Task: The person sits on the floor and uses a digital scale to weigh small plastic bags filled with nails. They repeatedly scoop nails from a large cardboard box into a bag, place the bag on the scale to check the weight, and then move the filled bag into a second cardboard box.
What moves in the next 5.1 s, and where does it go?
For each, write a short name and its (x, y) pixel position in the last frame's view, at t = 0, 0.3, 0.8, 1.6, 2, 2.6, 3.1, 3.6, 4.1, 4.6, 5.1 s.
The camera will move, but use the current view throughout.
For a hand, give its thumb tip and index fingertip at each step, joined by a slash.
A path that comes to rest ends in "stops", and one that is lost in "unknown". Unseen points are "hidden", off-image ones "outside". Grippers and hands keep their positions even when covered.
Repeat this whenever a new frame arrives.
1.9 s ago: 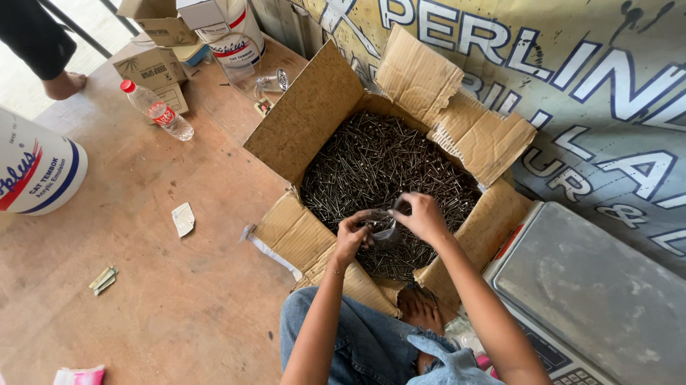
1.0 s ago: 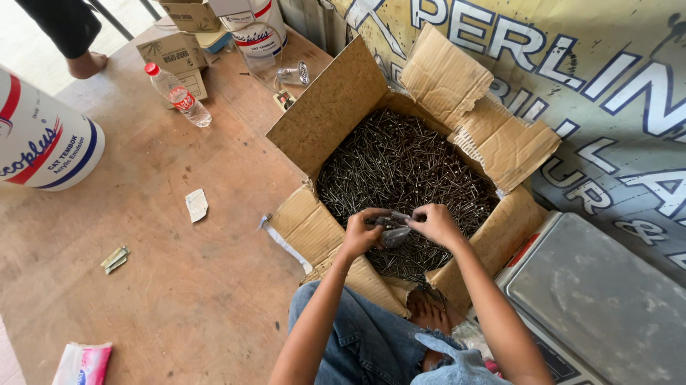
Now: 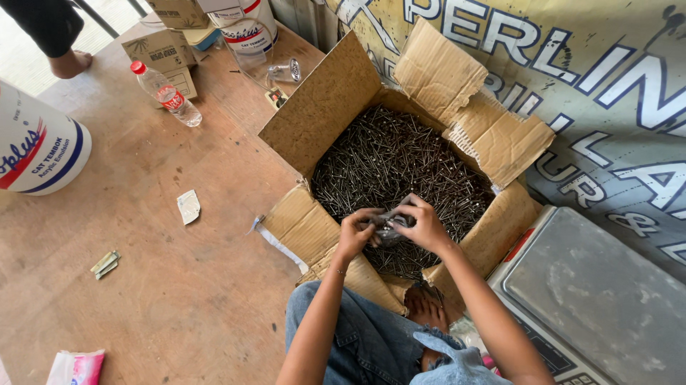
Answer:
handful of nails: hidden hidden hidden hidden hidden hidden hidden (383, 178) (402, 198) (395, 213) (376, 219)
right hand: (391, 227)/(391, 217) (398, 226)/(399, 222) (396, 228)/(395, 224) (386, 204)/(381, 170) (385, 204)/(376, 167) (378, 193)/(371, 168) (386, 177)/(371, 170) (387, 182)/(375, 175) (401, 201)/(400, 194) (398, 223)/(401, 213) (389, 226)/(380, 223)

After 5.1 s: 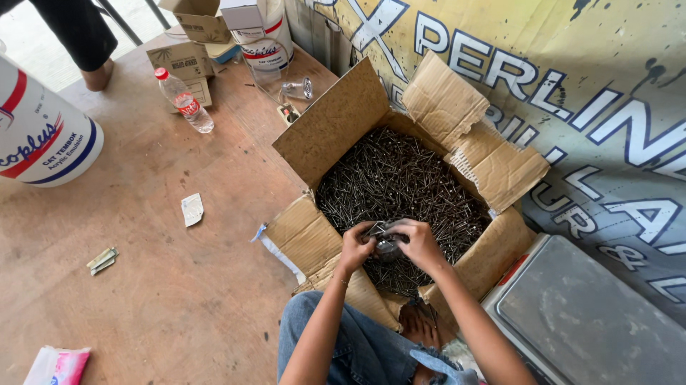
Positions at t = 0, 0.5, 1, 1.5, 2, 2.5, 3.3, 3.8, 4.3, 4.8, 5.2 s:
small clear plastic bag of nails: (385, 242) (388, 242) (393, 242) (401, 238) (399, 240) (472, 257) (661, 330) (614, 339) (616, 342) (612, 328) (615, 329)
left hand: (376, 238)/(379, 225) (376, 236)/(380, 221) (384, 234)/(389, 227) (386, 230)/(396, 220) (386, 235)/(389, 226) (459, 245)/(463, 235) (631, 291)/(629, 274) (608, 313)/(616, 305) (609, 320)/(621, 309) (587, 341)/(595, 298) (595, 340)/(588, 297)
right hand: (394, 238)/(386, 234) (402, 244)/(405, 243) (410, 238)/(411, 237) (418, 235)/(413, 243) (411, 238)/(410, 237) (492, 256)/(493, 257) outside (649, 356)/(649, 356) (640, 341)/(641, 341) (644, 326)/(642, 325) (657, 343)/(659, 342)

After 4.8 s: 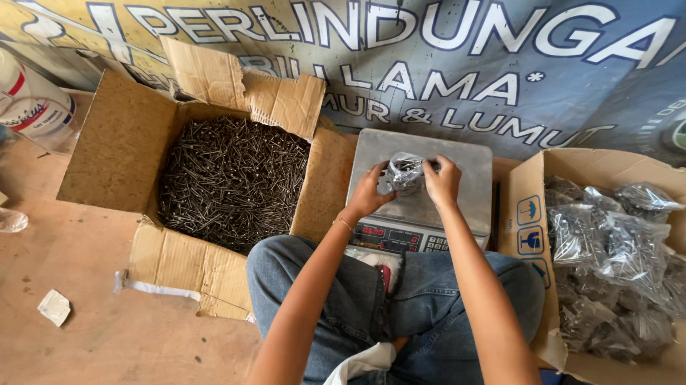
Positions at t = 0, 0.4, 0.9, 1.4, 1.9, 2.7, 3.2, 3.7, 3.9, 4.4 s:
small clear plastic bag of nails: (405, 174) (404, 174) (387, 180) (392, 177) (402, 179) (402, 179) (402, 179) (404, 175) (400, 179) (378, 177)
left hand: (397, 194)/(389, 161) (401, 189)/(387, 163) (391, 188)/(370, 161) (392, 190)/(376, 164) (368, 200)/(368, 166) (371, 197)/(364, 187) (370, 193)/(364, 193) (363, 193)/(361, 190) (361, 193)/(356, 188) (338, 172)/(344, 174)
right hand: (424, 160)/(425, 160) (428, 166)/(431, 164) (397, 195)/(409, 170) (402, 192)/(396, 171) (422, 197)/(427, 181) (443, 207)/(449, 204) (438, 207)/(441, 205) (371, 188)/(367, 181) (366, 185)/(365, 185) (373, 170)/(374, 167)

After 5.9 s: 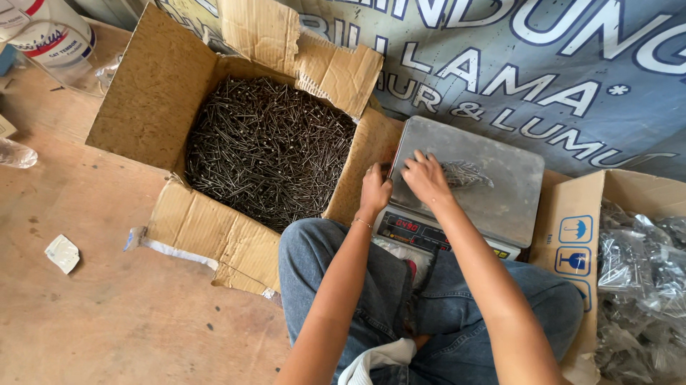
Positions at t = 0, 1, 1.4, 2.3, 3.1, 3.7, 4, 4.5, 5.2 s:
small clear plastic bag of nails: (452, 174) (452, 174) (452, 174) (452, 174) (452, 174) (452, 174) (455, 179) (481, 189) (516, 214)
left hand: (389, 180)/(389, 166) (387, 181)/(388, 166) (387, 181)/(386, 167) (387, 181)/(383, 169) (387, 183)/(384, 165) (390, 178)/(391, 164) (404, 177)/(408, 166) (421, 184)/(416, 176) (465, 166)/(452, 164)
right hand: (403, 174)/(406, 171) (406, 170)/(410, 160) (404, 173)/(411, 161) (404, 173)/(405, 175) (396, 174)/(398, 163) (405, 173)/(408, 162) (430, 201)/(422, 177) (435, 197)/(433, 185) (479, 187)/(484, 178)

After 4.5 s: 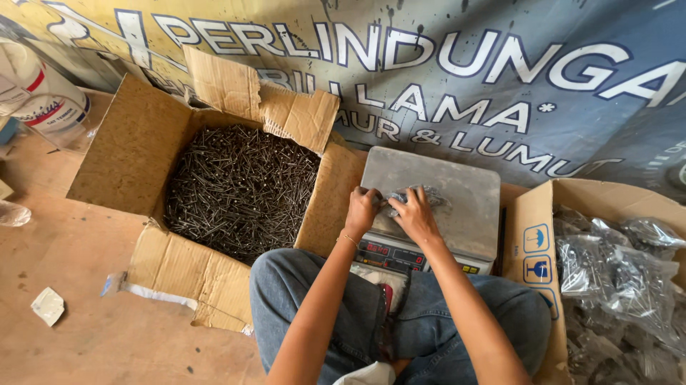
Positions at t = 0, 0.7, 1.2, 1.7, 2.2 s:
left hand: (386, 204)/(380, 197) (419, 183)/(408, 183) (409, 184)/(401, 183) (411, 182)/(401, 178) (414, 186)/(410, 185)
right hand: (397, 215)/(392, 204) (431, 201)/(432, 192) (411, 192)/(414, 187) (428, 186)/(433, 186) (446, 204)/(453, 204)

